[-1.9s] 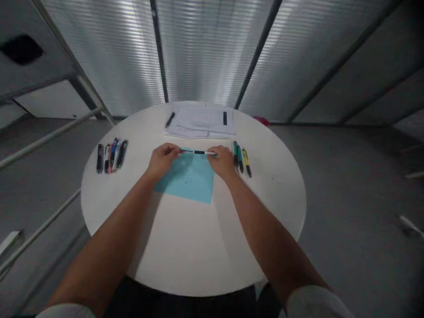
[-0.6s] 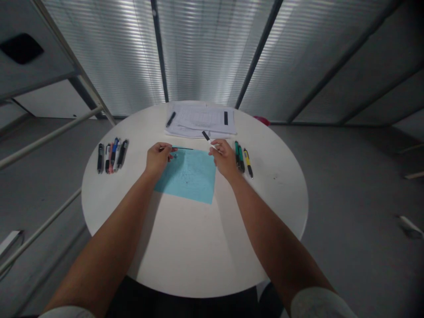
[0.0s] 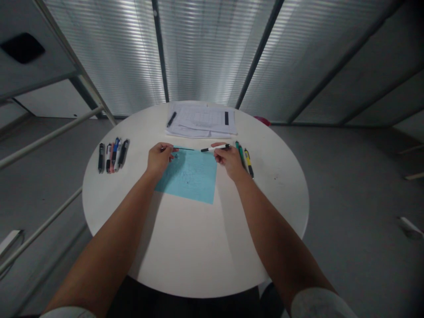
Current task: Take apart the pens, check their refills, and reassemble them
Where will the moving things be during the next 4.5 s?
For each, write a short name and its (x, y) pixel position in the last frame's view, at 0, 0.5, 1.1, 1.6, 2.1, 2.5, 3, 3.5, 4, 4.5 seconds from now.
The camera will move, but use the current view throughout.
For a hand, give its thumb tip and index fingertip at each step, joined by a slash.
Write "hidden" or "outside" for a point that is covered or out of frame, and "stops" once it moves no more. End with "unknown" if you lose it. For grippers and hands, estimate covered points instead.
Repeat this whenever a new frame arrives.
white pen with black grip: (215, 148) (217, 147) (212, 147) (211, 157) (212, 158) (212, 158) (212, 158) (212, 158) (214, 157) (216, 147)
thin black pen refill: (182, 148) (183, 149) (186, 149) (191, 154) (194, 153) (195, 158) stops
left hand: (173, 148)/(173, 148) (173, 148)/(173, 148) (178, 148)/(177, 149) (182, 152)/(183, 152) (177, 149)/(178, 149) (186, 161)/(187, 157) (150, 140)/(158, 138) (140, 143)/(151, 138) (143, 141)/(154, 138) (146, 143)/(154, 138)
right hand: (215, 150)/(213, 146) (221, 139)/(218, 145) (213, 159)/(206, 146) (213, 158)/(204, 156) (207, 154)/(206, 155) (205, 158)/(203, 158) (222, 146)/(220, 143) (221, 148)/(222, 142) (214, 156)/(215, 150) (218, 151)/(220, 143)

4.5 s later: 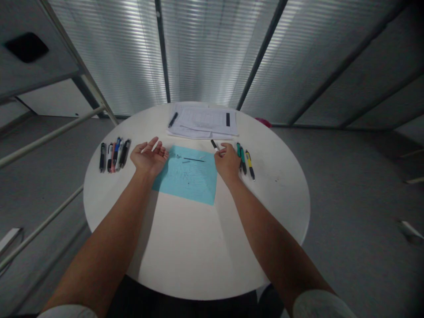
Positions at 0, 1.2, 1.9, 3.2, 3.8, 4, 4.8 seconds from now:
white pen with black grip: (217, 148) (215, 159) (214, 154) (204, 158) (202, 159) (200, 159) (207, 154)
left hand: (148, 143)/(155, 139) (152, 145)/(158, 140) (170, 148)/(174, 147) (190, 154)/(190, 155) (192, 152)/(191, 153) (193, 153)/(192, 154) (194, 156)/(194, 154)
right hand: (219, 152)/(221, 144) (205, 158)/(205, 158) (210, 156)/(204, 154) (197, 159)/(194, 155) (196, 161)/(195, 156) (195, 160)/(194, 156) (200, 156)/(199, 148)

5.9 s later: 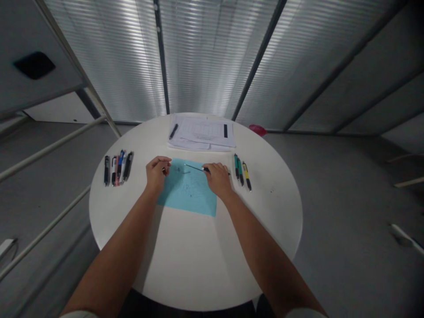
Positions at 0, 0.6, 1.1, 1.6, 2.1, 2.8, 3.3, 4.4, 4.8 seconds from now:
white pen with black grip: (212, 171) (203, 176) (203, 173) stops
thin black pen refill: (195, 168) (184, 164) (182, 162) (183, 163) (180, 162) (182, 163) (199, 164) hidden hidden
left hand: (167, 163)/(170, 161) (189, 165)/(189, 170) (185, 162)/(188, 165) (187, 162)/(188, 164) (184, 161)/(186, 164) (187, 162)/(188, 165) (193, 172)/(195, 169) (188, 166)/(188, 166) (193, 170)/(194, 167)
right hand: (205, 171)/(202, 168) (199, 173)/(193, 169) (197, 172)/(194, 165) (197, 172)/(195, 167) (197, 172)/(195, 166) (197, 172)/(196, 168) (200, 169)/(198, 164) (196, 171)/(196, 165) (197, 172)/(195, 165)

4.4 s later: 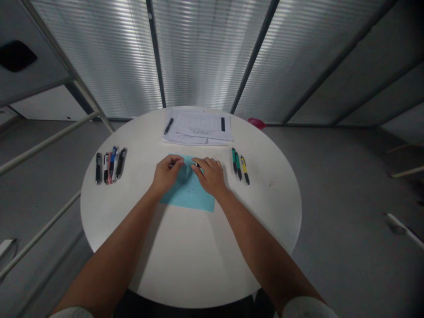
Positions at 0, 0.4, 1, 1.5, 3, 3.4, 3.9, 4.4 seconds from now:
left hand: (183, 161)/(184, 162) (189, 165)/(189, 162) (190, 165)/(190, 165) (190, 165)/(189, 166) (190, 165)/(188, 163) (172, 164)/(167, 158) (173, 168)/(175, 166) (187, 161)/(187, 163)

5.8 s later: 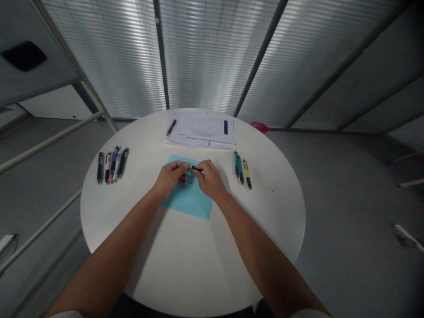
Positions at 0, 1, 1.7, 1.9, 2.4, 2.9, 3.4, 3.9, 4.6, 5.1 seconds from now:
white pen with black grip: (201, 170) (200, 172) (199, 172) (199, 171) (196, 169) (194, 168) (192, 167) (192, 166) (189, 165) (196, 159)
left hand: (191, 165)/(189, 168) (191, 167)/(192, 166) (191, 166)/(191, 164) (189, 165)/(190, 163) (188, 164)/(188, 163) (186, 162)/(186, 161) (181, 159)/(182, 157) (181, 159)/(180, 157) (177, 156)/(176, 155) (181, 158)/(179, 157)
right hand: (196, 170)/(194, 170) (197, 173)/(194, 170) (194, 173)/(196, 168) (195, 170)/(197, 169) (194, 170)/(194, 171) (194, 170)/(192, 171) (194, 169)/(195, 168) (198, 166)/(195, 171) (193, 170)/(195, 168) (214, 156)/(211, 159)

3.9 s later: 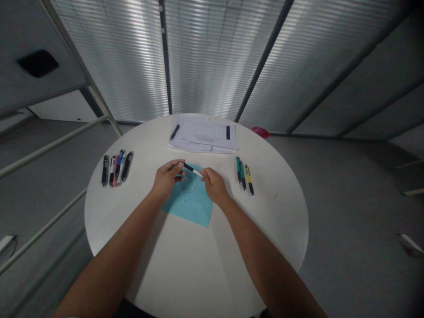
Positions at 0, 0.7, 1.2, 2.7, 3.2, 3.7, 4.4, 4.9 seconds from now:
white pen with black grip: (195, 171) (193, 170) (200, 165) (217, 168) (216, 169) (221, 173) (220, 175) (222, 173)
left hand: (185, 164)/(184, 162) (181, 161)/(180, 160) (186, 164)/(184, 163) (181, 175)/(185, 172) stops
right hand: (202, 171)/(199, 176) (197, 176)/(199, 173) (217, 162)/(215, 165) (237, 160)/(225, 167) (238, 159)/(224, 168) (228, 154)/(220, 169) (208, 170)/(209, 183) (220, 160)/(224, 153)

